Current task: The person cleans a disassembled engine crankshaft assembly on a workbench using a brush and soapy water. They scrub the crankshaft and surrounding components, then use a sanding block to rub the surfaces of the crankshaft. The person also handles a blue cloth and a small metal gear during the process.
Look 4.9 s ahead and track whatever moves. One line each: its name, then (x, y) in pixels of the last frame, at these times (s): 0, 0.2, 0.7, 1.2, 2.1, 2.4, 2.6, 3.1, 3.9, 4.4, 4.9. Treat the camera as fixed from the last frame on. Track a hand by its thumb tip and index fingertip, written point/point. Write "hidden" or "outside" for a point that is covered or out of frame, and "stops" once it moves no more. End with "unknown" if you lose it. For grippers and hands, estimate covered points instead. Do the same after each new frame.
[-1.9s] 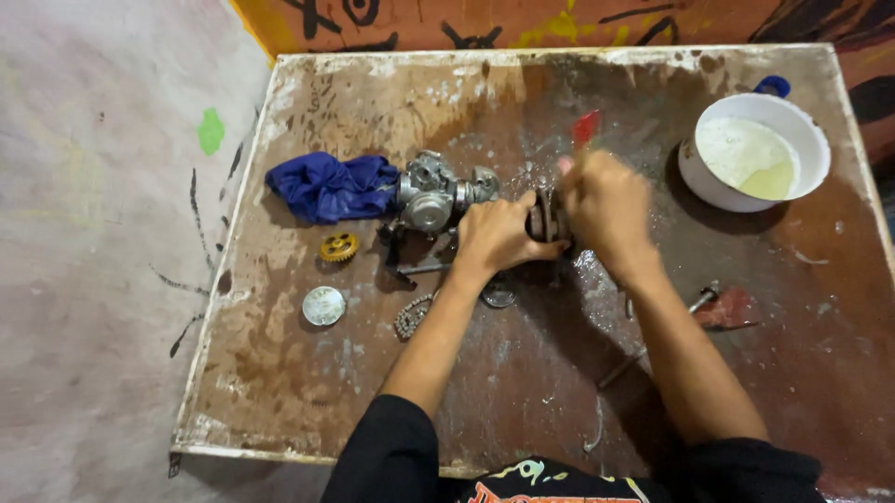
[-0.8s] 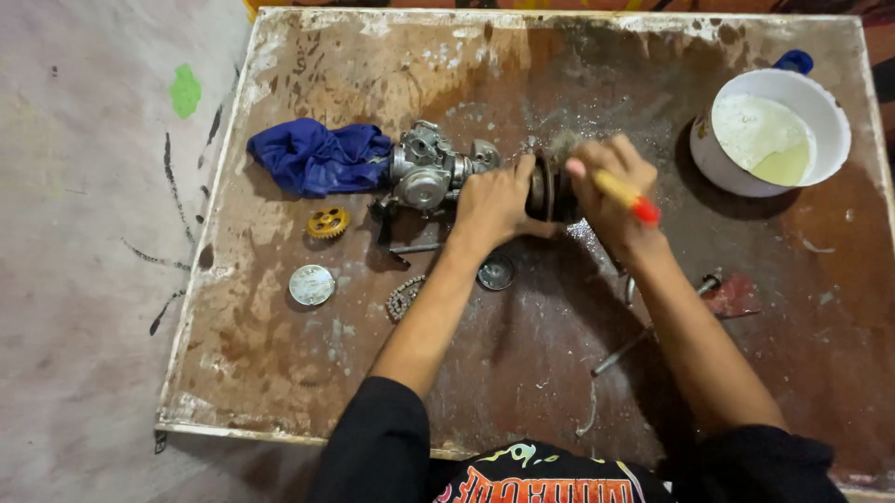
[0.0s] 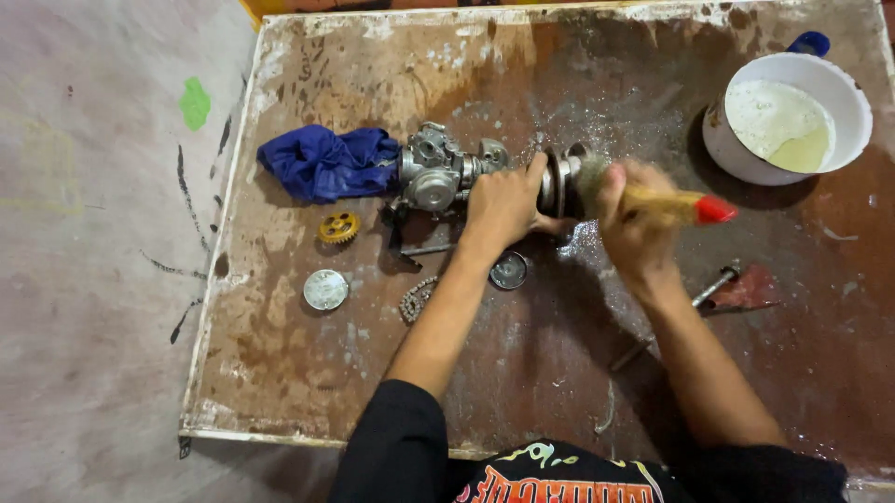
wooden paintbrush with red tip: (643, 198) (596, 195) (585, 226) (598, 213) (631, 183) (717, 207) (749, 234) (810, 304) (802, 104) (821, 97) (807, 97)
left hand: (563, 231)/(532, 164) (565, 231)/(533, 161) (558, 220)/(527, 160) (551, 226)/(524, 153) (562, 244)/(529, 165) (565, 235)/(530, 155) (564, 238)/(528, 158) (563, 235)/(526, 159) (573, 228)/(521, 150) (575, 223)/(522, 155) (572, 223)/(518, 160)
right hand: (601, 176)/(594, 186) (588, 163)/(583, 166) (569, 199)/(571, 193) (578, 196)/(576, 199) (617, 167)/(611, 167) (676, 202)/(669, 190) (712, 218)/(703, 208) (761, 286)/(756, 268) (791, 98)/(783, 111) (794, 105)/(795, 103) (791, 98)/(790, 112)

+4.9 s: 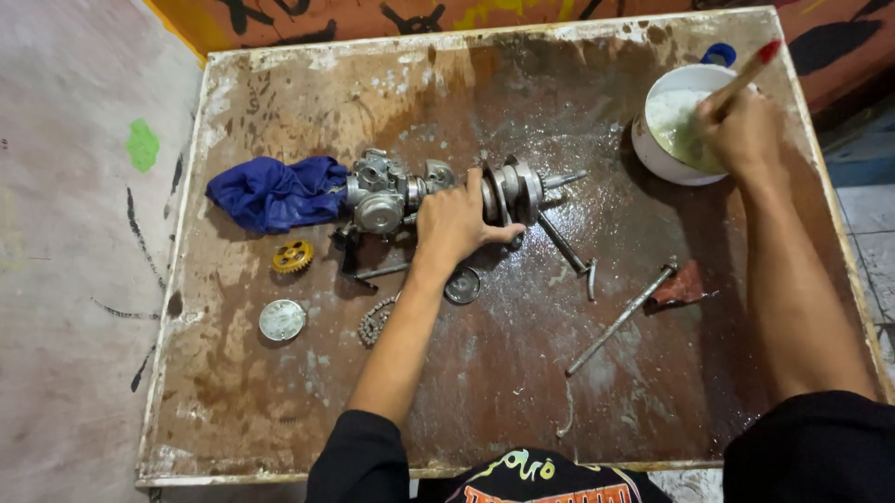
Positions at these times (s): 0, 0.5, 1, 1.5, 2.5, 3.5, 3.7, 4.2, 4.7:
steel crankshaft with connecting rod: (509, 193) (512, 194) (508, 200) (513, 192) (513, 195) (521, 210) (520, 217) (510, 232) (484, 215)
wooden paintbrush with red tip: (723, 101) (715, 100) (752, 95) (827, 91) (609, 154) (612, 162) (610, 185) (588, 201) (574, 210)
left hand: (524, 237)/(467, 180) (526, 236)/(470, 180) (523, 238)/(467, 151) (523, 236)/(489, 156) (524, 235)/(471, 162) (523, 214)/(504, 179) (526, 229)/(464, 213) (536, 276)/(514, 257) (478, 231)/(504, 258)
right hand: (709, 102)/(711, 115) (691, 112)/(696, 121) (736, 98)/(735, 97) (832, 74)/(826, 76) (574, 149)/(574, 148) (571, 162)/(575, 158) (572, 184)/(576, 175) (547, 193)/(546, 182) (546, 203)/(549, 192)

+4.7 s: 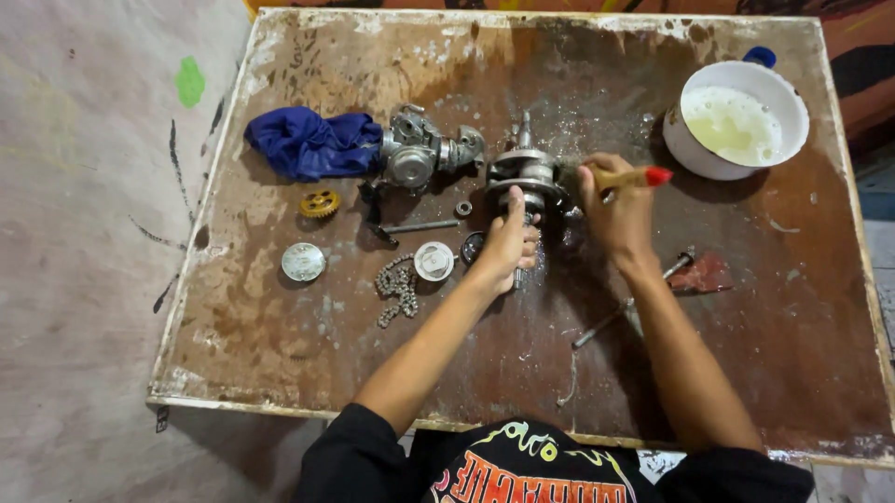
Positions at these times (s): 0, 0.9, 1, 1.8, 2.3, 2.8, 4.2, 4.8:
steel crankshaft with connecting rod: (523, 176) (531, 163) (535, 161) (533, 157) (530, 157) (529, 156) (534, 163) (529, 166)
wooden paintbrush with red tip: (613, 179) (635, 126) (632, 132) (628, 137) (633, 137) (639, 130) (624, 177) (737, 187)
left hand: (516, 190)/(536, 222) (549, 178)/(526, 178) (553, 149)/(526, 116) (551, 188)/(542, 130) (548, 184)/(541, 132) (547, 183)/(540, 136) (543, 188)/(545, 143) (601, 225)/(555, 194)
right hand: (587, 169)/(591, 159) (594, 121)/(593, 124) (599, 125)/(595, 130) (592, 131)/(589, 132) (584, 131)/(579, 133) (592, 124)/(585, 128) (587, 177)/(589, 166) (694, 177)/(680, 182)

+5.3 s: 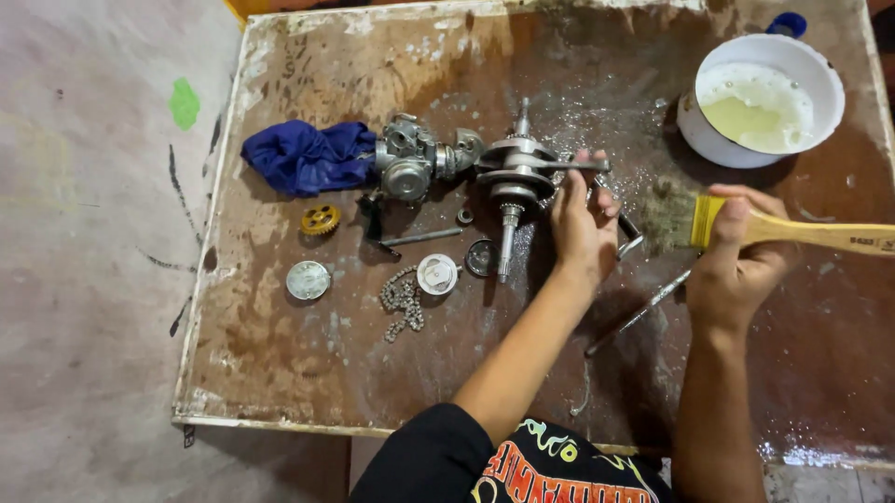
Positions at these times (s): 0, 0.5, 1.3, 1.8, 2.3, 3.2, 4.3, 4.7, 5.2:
steel crankshaft with connecting rod: (517, 170) (518, 168) (517, 167) (524, 174) (540, 179) (543, 185) (538, 180) (534, 176) (529, 174)
wooden paintbrush with red tip: (776, 229) (563, 122) (648, 154) (602, 125) (600, 127) (602, 141) (584, 128) (596, 135) (587, 151)
left hand: (571, 171)/(584, 151) (596, 160)/(607, 145) (486, 136)/(476, 118) (491, 145)/(493, 135) (506, 152)/(494, 123) (516, 155)/(512, 135) (506, 151)/(504, 127) (499, 152)/(494, 128) (490, 149)/(484, 129)
right hand: (735, 202)/(717, 201) (539, 128)/(557, 135) (609, 137)/(596, 138) (550, 129)/(551, 116) (545, 144)/(545, 127) (554, 167)/(556, 152) (548, 153)/(555, 151) (554, 154)/(562, 156) (533, 160)/(540, 151)

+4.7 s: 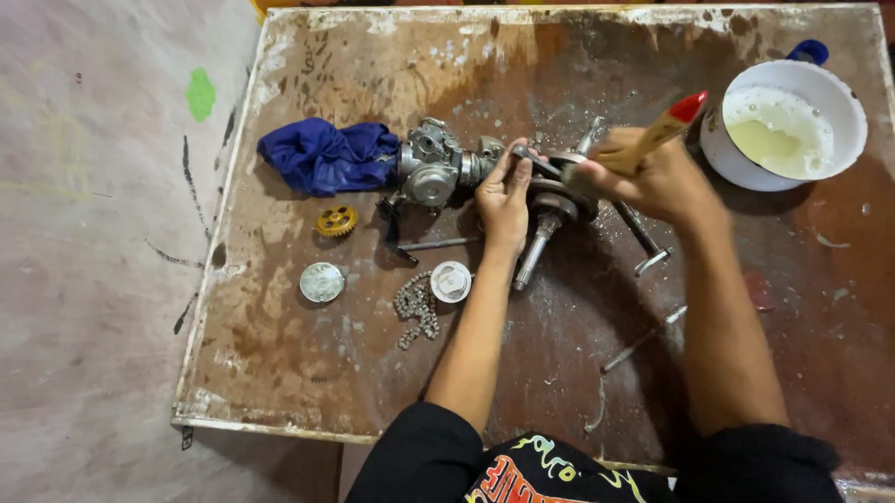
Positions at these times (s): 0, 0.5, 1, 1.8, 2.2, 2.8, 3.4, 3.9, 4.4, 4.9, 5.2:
steel crankshaft with connecting rod: (562, 189) (556, 186) (545, 175) (545, 181) (551, 182) (543, 173) stops
wooden paintbrush with red tip: (632, 151) (623, 166) (649, 177) (635, 162) (646, 161) (635, 144) (641, 132) (644, 140) (614, 134) (579, 173) (579, 171)
right hand: (588, 168)/(595, 170) (567, 173)/(574, 163) (586, 168)/(591, 162) (584, 147)/(580, 154) (603, 143)/(598, 150) (590, 141)/(595, 154) (600, 135)/(603, 148) (607, 144)/(620, 159) (577, 137)/(593, 150) (597, 213)/(598, 194) (601, 205)/(608, 191)

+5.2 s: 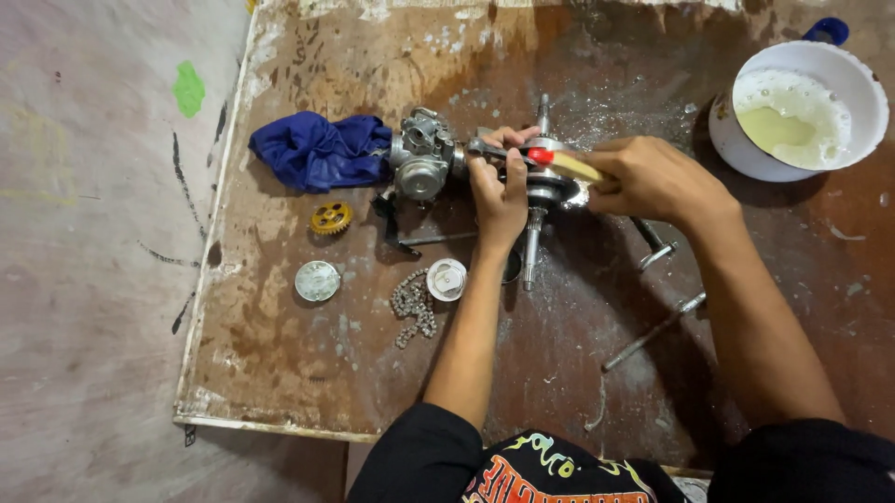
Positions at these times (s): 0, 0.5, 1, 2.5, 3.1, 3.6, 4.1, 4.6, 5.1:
wooden paintbrush with red tip: (575, 168) (598, 118) (722, 167) (666, 171) stops
dark red sandpaper piece: (753, 297) (753, 297) (753, 297) (562, 147) (545, 165) (577, 167) (598, 163) (548, 163) (565, 168)
left hand: (517, 152)/(507, 145) (513, 150)/(512, 146) (525, 150)/(526, 149) (512, 154)/(513, 150) stops
right hand: (600, 200)/(607, 186) (542, 115)/(555, 118) (688, 184)/(724, 189) (568, 166)/(583, 147) (591, 190)/(560, 173) (613, 188)/(585, 172) (612, 176)/(616, 180) (578, 163)/(578, 148) (584, 179)/(570, 159)

